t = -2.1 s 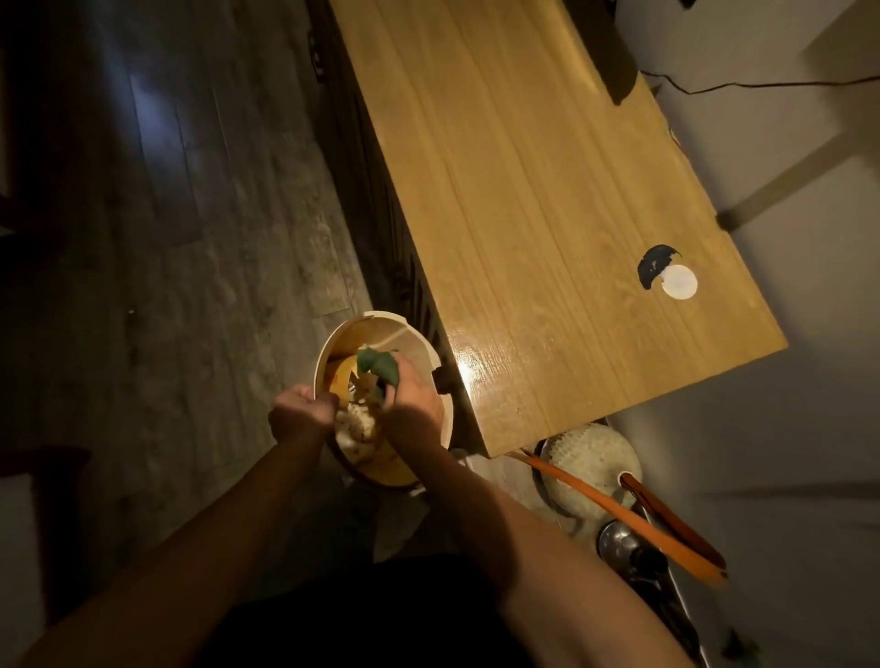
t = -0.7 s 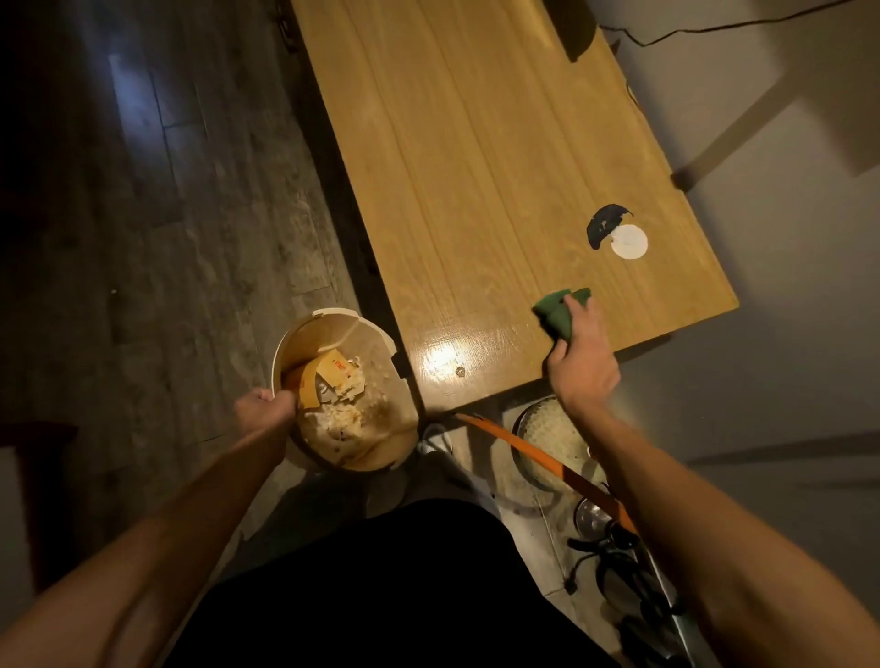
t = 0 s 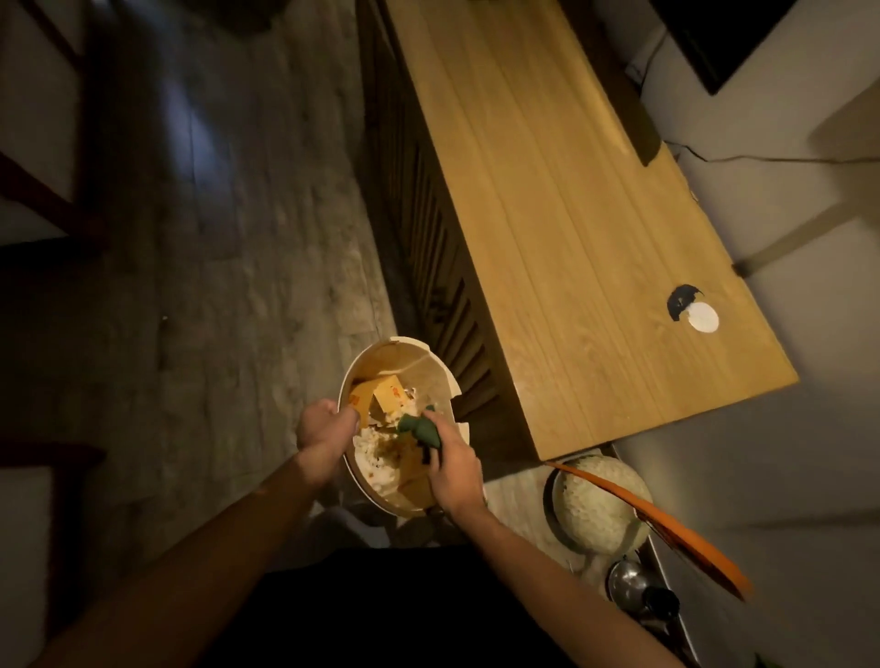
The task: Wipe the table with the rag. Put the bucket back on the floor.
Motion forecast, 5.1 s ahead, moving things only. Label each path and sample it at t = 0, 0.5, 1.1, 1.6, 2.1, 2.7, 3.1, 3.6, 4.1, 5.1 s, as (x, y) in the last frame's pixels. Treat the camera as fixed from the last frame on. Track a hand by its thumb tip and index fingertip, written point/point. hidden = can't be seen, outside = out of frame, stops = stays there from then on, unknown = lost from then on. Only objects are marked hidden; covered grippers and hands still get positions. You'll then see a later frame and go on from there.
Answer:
cream plastic bucket with scraps: (400, 426) (328, 363) (317, 254) (336, 217) (334, 205) (358, 238) (360, 255) stops
green rag: (421, 431) (368, 350) (353, 212) (360, 177) (347, 159) (361, 217) (369, 235) (362, 229) (334, 155) outside
left hand: (351, 423)/(347, 422) (263, 368)/(264, 366) (258, 243)/(262, 237) (295, 190)/(292, 197) (295, 182)/(301, 182) (327, 226)/(331, 221) (328, 244)/(332, 238) (331, 239)/(324, 239) (309, 164)/(316, 170) outside
right hand: (432, 451)/(422, 408) (373, 354)/(377, 329) (355, 213)/(364, 201) (358, 173)/(369, 170) (345, 154)/(359, 160) (360, 216)/(372, 216) (368, 233)/(378, 234) (360, 226)/(369, 229) (335, 150)/(343, 154) outside

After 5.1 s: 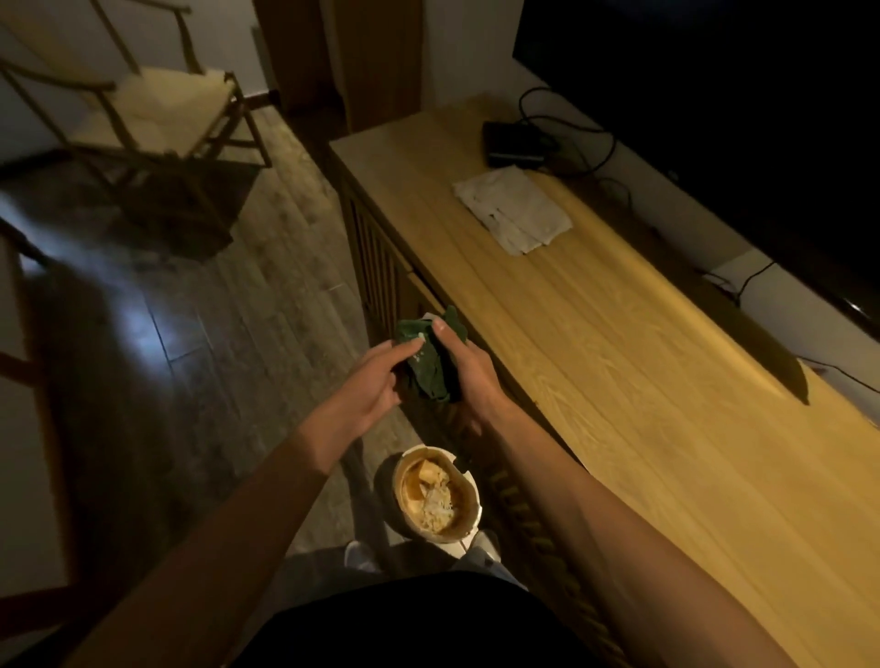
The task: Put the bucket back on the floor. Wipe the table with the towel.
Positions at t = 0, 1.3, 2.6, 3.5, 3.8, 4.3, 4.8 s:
green rag: (430, 355) (402, 334) (438, 326) (444, 240) stops
left hand: (421, 344)/(427, 339) (389, 359)/(397, 323) (422, 294)/(420, 294) (435, 221)/(433, 222) (435, 229)/(425, 222) (496, 173)/(486, 185) (512, 173)/(506, 173)
right hand: (431, 325)/(424, 334) (408, 328)/(406, 323) (460, 333)/(470, 331) (463, 253)/(465, 251) (468, 256)/(472, 256) (552, 220)/(577, 215) (557, 207)/(559, 212)

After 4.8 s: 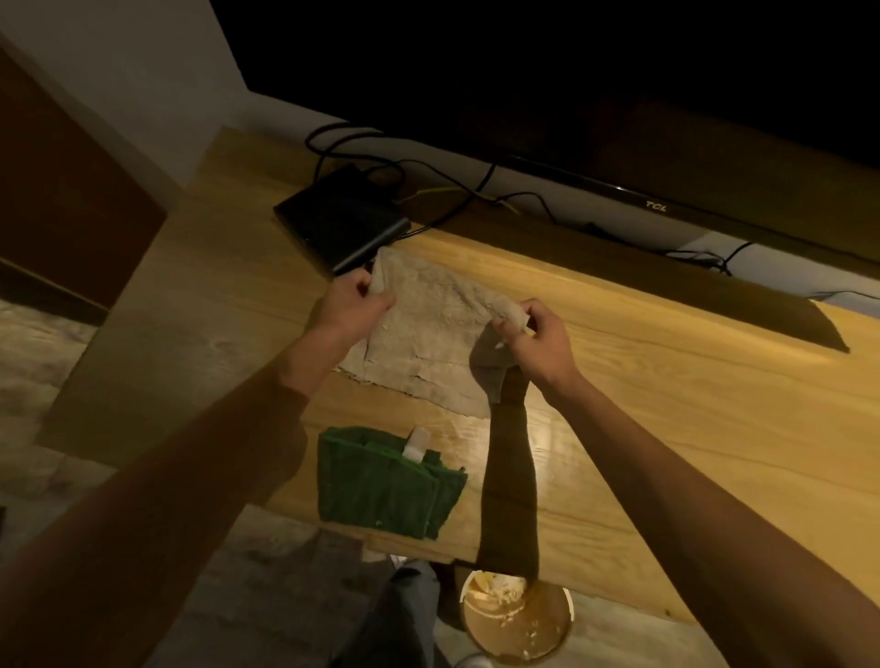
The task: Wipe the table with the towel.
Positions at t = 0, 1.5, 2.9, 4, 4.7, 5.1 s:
beige towel: (433, 331) (586, 520) (613, 289) (690, 543) (699, 437) (707, 335)
left hand: (396, 296)/(385, 299) (582, 520)/(577, 472) (614, 277)/(583, 285) (703, 549)/(702, 502) (710, 425)/(711, 385) (718, 321)/(698, 299)
right hand: (499, 317)/(506, 321) (594, 531)/(604, 482) (628, 284)/(621, 286) (704, 561)/(713, 517) (721, 437)/(725, 400) (730, 329)/(723, 303)

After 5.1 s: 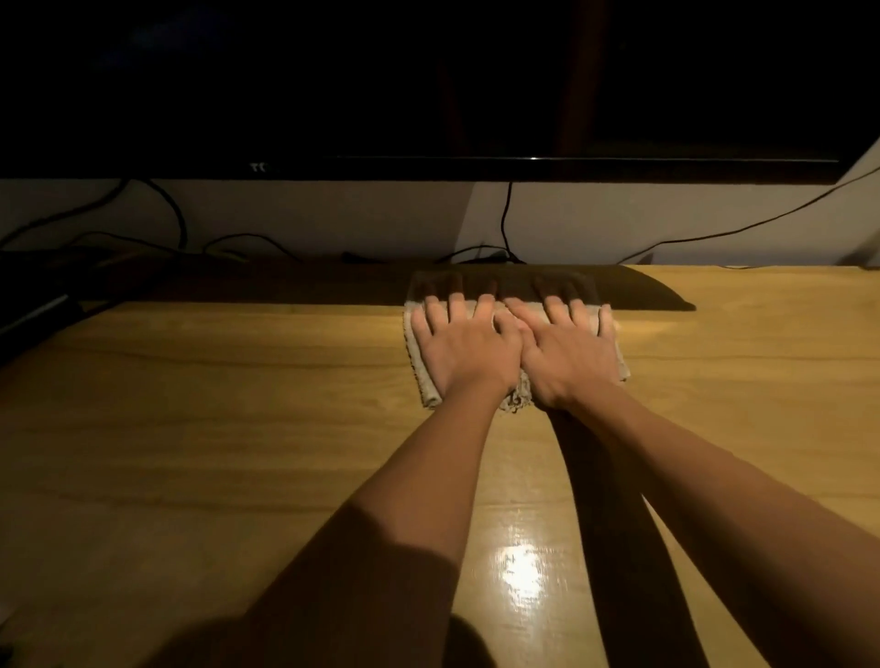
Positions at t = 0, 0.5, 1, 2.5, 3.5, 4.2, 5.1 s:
beige towel: (514, 339) (516, 320) (583, 511) (651, 439) (616, 311) (804, 575) outside
left hand: (501, 313)/(485, 298) (508, 300)/(488, 304) (583, 493)/(566, 424) (648, 410)/(624, 356) (616, 304)/(585, 304) (824, 570)/(781, 487) (879, 567)/(841, 484)
right hand: (521, 319)/(514, 294) (525, 308)/(524, 294) (602, 513)/(586, 448) (673, 421)/(654, 370) (643, 303)/(630, 298) (841, 586)/(809, 503) outside

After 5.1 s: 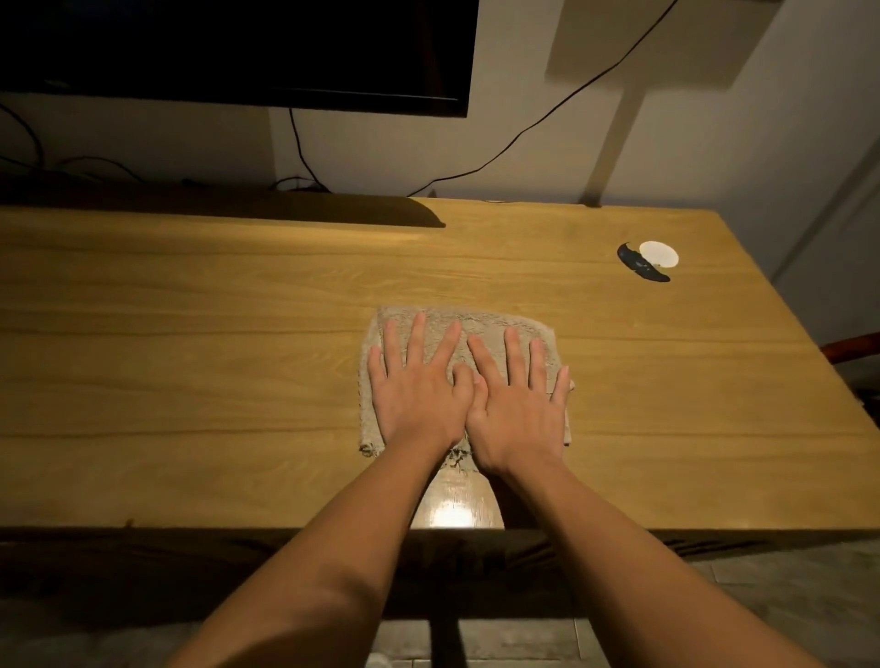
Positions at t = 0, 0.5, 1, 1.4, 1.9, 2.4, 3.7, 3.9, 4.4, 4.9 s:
beige towel: (465, 384) (470, 262) (471, 228) (489, 266) (565, 428) (591, 485) (548, 238) (549, 237) (583, 291) (680, 431)
left hand: (461, 360)/(453, 314) (466, 237)/(456, 210) (467, 208)/(457, 182) (488, 246)/(480, 219) (571, 412)/(555, 362) (581, 450)/(572, 402) (533, 203)/(529, 190) (536, 203)/(531, 189) (575, 261)/(568, 235) (677, 402)/(660, 357)
right hand: (480, 373)/(481, 330) (483, 242)/(480, 219) (485, 210)/(481, 192) (505, 255)/(502, 232) (586, 425)/(581, 379) (600, 459)/(600, 411) (558, 204)/(549, 190) (559, 204)/(549, 191) (594, 269)/(588, 244) (700, 413)/(686, 370)

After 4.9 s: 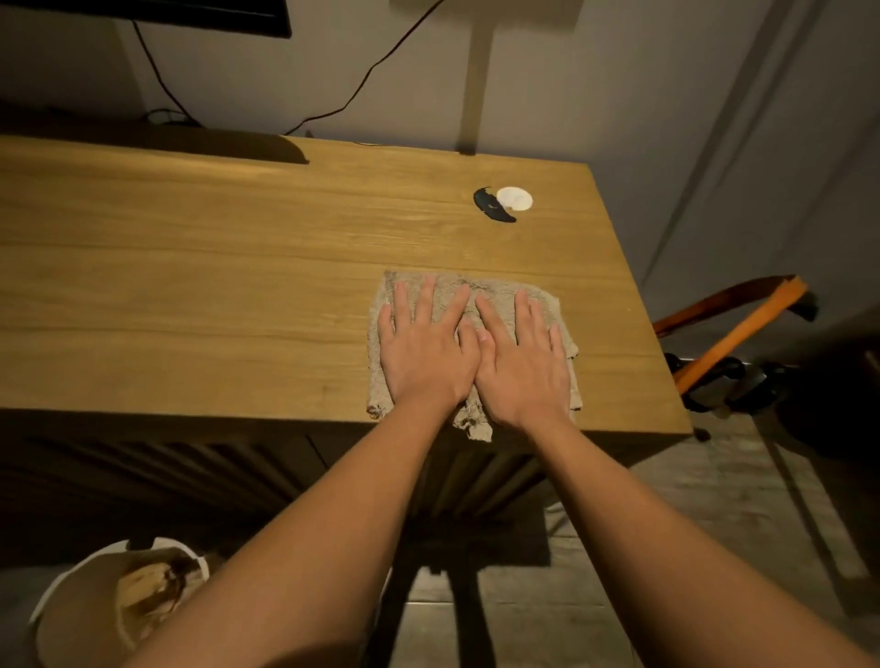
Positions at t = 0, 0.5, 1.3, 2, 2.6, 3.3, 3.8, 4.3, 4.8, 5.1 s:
beige towel: (473, 348) (491, 361) (504, 206) (514, 213) (565, 359) (584, 363) (566, 269) (552, 205) (549, 195) (561, 213)
left hand: (466, 318)/(462, 279) (481, 320)/(479, 282) (493, 172)/(488, 151) (510, 185)/(504, 163) (559, 327)/(548, 286) (577, 322)/(569, 283) (565, 233)/(557, 208) (553, 172)/(545, 154) (557, 166)/(548, 148) (568, 189)/(561, 167)
right hand: (484, 329)/(486, 292) (502, 335)/(502, 294) (512, 179)/(508, 161) (524, 193)/(523, 174) (578, 337)/(574, 300) (601, 332)/(599, 295) (590, 240)/(588, 214) (577, 180)/(571, 163) (576, 174)/(571, 158) (586, 198)/(589, 179)

